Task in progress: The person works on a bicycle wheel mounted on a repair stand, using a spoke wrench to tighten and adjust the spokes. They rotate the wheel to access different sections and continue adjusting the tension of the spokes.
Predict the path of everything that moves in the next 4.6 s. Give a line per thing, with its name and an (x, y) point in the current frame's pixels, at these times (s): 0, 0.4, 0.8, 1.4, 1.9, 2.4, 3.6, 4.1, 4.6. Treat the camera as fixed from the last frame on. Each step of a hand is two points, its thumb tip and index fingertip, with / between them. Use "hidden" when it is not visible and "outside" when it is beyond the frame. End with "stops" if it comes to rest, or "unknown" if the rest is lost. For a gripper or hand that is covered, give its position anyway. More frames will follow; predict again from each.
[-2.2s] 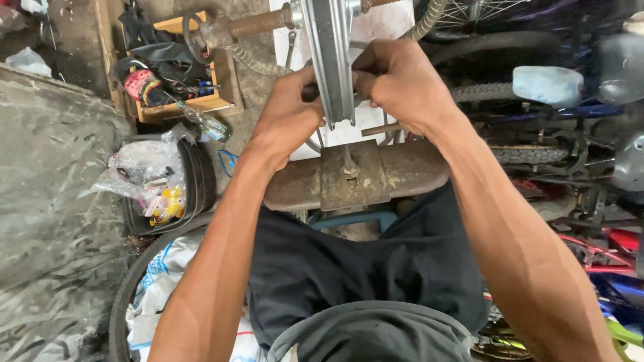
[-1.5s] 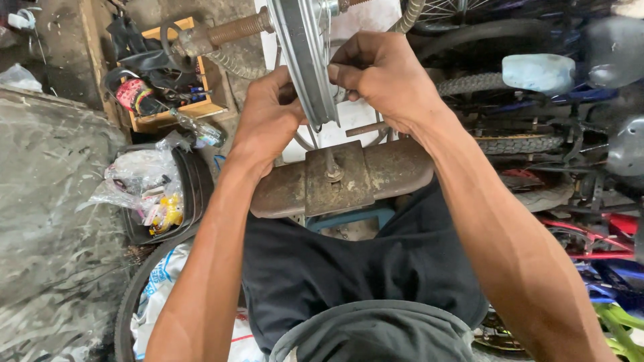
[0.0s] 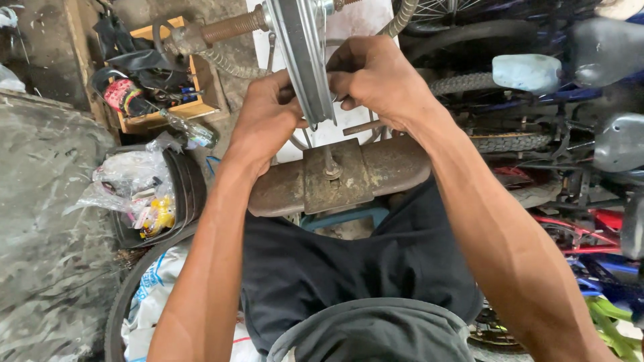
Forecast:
silver spoked bicycle wheel: (304, 55) (312, 60) (320, 62) (324, 62) (327, 57) (327, 53) (326, 53) (330, 48) (332, 44)
left hand: (311, 100)/(320, 89) (309, 90)/(316, 85) (309, 92)/(311, 92) (315, 101)/(323, 87) (323, 103)/(320, 95) (321, 97)/(323, 91) (329, 97)/(318, 83) (318, 95)/(317, 76) (316, 114)/(305, 79)
right hand: (328, 80)/(327, 74) (332, 80)/(331, 75) (333, 92)/(321, 69) (317, 92)/(316, 74) (317, 95)/(318, 71) (319, 96)/(324, 84) (319, 92)/(328, 90) (334, 88)/(331, 80) (332, 83)/(333, 77)

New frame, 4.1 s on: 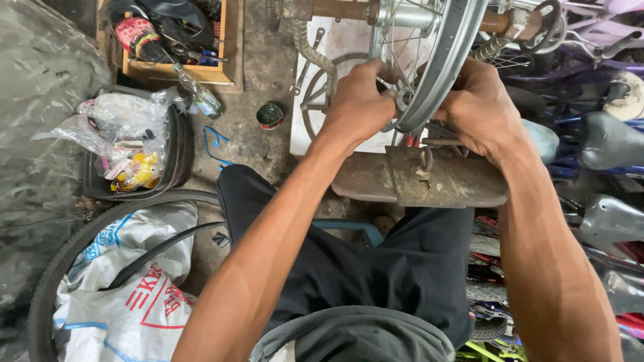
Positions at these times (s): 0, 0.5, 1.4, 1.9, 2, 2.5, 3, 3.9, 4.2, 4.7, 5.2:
round metal spoke wrench: (404, 98) (409, 92) (414, 85) (411, 87) (411, 87) (406, 88) (406, 88) (405, 91) (403, 88) (399, 90) (409, 80)
left hand: (397, 97)/(399, 79) (385, 114)/(380, 78) (399, 85)/(405, 82) (408, 76)/(405, 78) (405, 80)/(405, 78) (398, 82)/(400, 81) (395, 97)/(403, 87) (407, 85)/(397, 92) (403, 78)/(396, 89) (391, 74)/(397, 79) (393, 77)/(400, 78)
right hand: (427, 93)/(424, 85) (428, 88)/(429, 83) (436, 90)/(428, 86) (424, 92)/(421, 80) (429, 87)/(424, 82) (431, 85)/(423, 80) (429, 86)/(425, 84) (427, 98)/(419, 95) (420, 92)/(415, 94) (429, 93)/(417, 85) (439, 85)/(429, 70)

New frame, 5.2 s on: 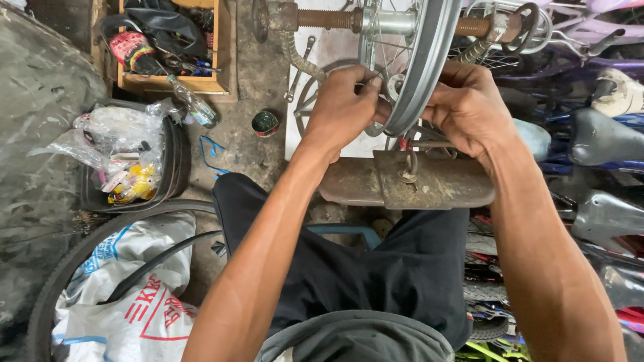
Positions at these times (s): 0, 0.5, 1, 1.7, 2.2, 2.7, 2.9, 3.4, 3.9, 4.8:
round metal spoke wrench: (395, 86) (392, 98) hidden hidden (397, 97) (395, 96) (397, 97) (398, 96) (399, 92) (388, 102)
left hand: (379, 84)/(387, 85) (391, 93)/(398, 82) (395, 101)/(394, 88) (399, 104)/(398, 103) (395, 101)/(398, 93) (391, 91)/(392, 100) (395, 92)/(395, 98) (391, 98)/(397, 91) (381, 94)/(384, 79) (372, 112)/(376, 95)
right hand: (425, 91)/(415, 77) (426, 89)/(423, 66) (414, 89)/(410, 72) (419, 89)/(415, 91) (416, 98)/(412, 95) (419, 110)/(410, 96) (415, 110)/(410, 97) (440, 65)/(435, 51) (421, 99)/(412, 97) (405, 93)/(402, 97)

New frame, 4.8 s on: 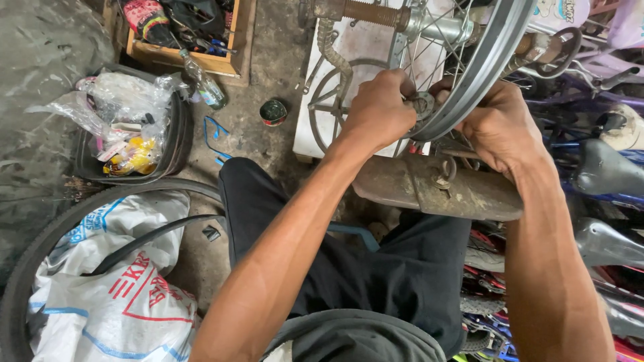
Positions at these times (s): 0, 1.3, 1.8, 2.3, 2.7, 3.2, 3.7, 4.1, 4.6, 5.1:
silver spoked bicycle wheel: (477, 60) (481, 54) (478, 56) (478, 61) (474, 59) (479, 53) (479, 57) (478, 58) (474, 62) (459, 63)
round metal spoke wrench: (422, 105) (422, 102) (422, 104) (423, 105) (424, 105) (426, 104) (432, 96) (437, 88) (442, 85) hidden
left hand: (404, 113)/(410, 96) (412, 103)/(412, 109) (407, 108)/(411, 113) (423, 93)/(419, 109) (425, 93)/(412, 111) (421, 100)/(411, 110) (438, 82)/(417, 90) (419, 77)/(407, 81) (421, 94)/(422, 82) (427, 123)/(420, 110)
right hand: (446, 97)/(440, 101) (434, 98)/(437, 114) (433, 104)/(436, 115) (437, 101)/(431, 108) (437, 104)/(438, 118) (436, 107)/(436, 119) (438, 97)/(436, 114) (459, 98)/(445, 94) (464, 105)/(455, 97) (453, 98)/(447, 76)

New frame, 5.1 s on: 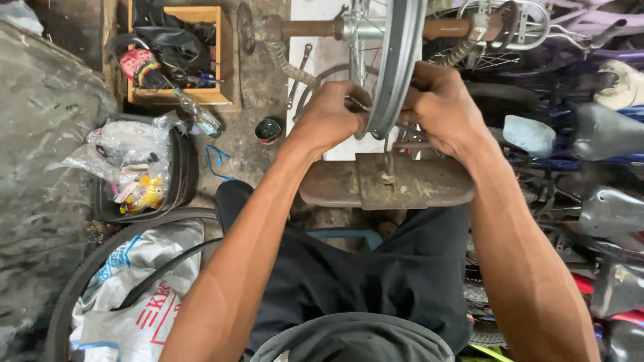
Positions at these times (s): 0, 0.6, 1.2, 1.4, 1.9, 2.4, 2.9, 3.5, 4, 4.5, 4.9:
silver spoked bicycle wheel: (392, 60) (380, 66) (379, 64) (378, 65) (378, 64) (385, 68) (391, 69) (394, 70) stops
left hand: (376, 121)/(370, 110) (375, 123)/(370, 112) (370, 111)/(371, 106) (365, 106)/(368, 106) (361, 100)/(367, 102) (380, 117)/(382, 103) (377, 117)/(380, 108) (378, 117)/(374, 122) (364, 116)/(369, 124) (369, 115)/(372, 117) (363, 115)/(374, 115)
right hand: (392, 94)/(385, 74) (400, 89)/(390, 71) (399, 86)/(390, 80) (397, 89)/(389, 79) (390, 102)/(388, 97) (391, 102)/(388, 108) (388, 104)/(381, 100) (387, 113)/(384, 102) (392, 118)/(386, 106) (390, 119)/(383, 107) (403, 105)/(393, 91)

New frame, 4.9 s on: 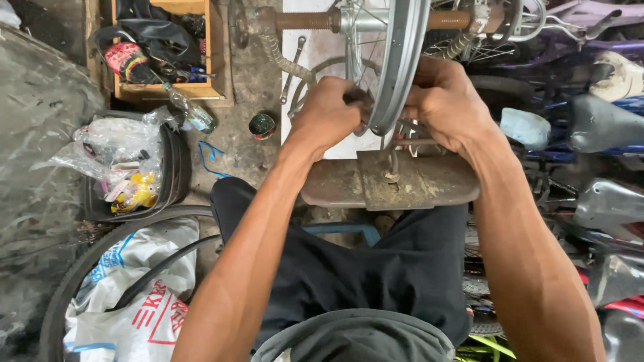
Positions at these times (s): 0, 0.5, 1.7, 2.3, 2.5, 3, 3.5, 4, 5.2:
silver spoked bicycle wheel: (394, 60) (408, 56) (404, 53) (403, 53) (405, 53) (408, 49) (409, 47) (410, 43) (410, 39)
round metal spoke wrench: hidden hidden (377, 95) (370, 98) (373, 99) (367, 85) (368, 86) (373, 93) (376, 99)
left hand: (360, 110)/(370, 110) (382, 101)/(384, 91) (369, 110)/(367, 92) (366, 93)/(368, 96) (370, 94)/(370, 91) (360, 86)/(358, 84) (357, 85)/(358, 78) (362, 93)/(358, 81) (367, 101)/(368, 101)
right hand: (400, 99)/(390, 84) (395, 95)/(398, 96) (398, 104)/(393, 96) (397, 107)/(390, 84) (394, 100)/(388, 87) (405, 98)/(399, 95) (405, 102)/(396, 96) (402, 102)/(393, 100) (376, 100)/(380, 101)

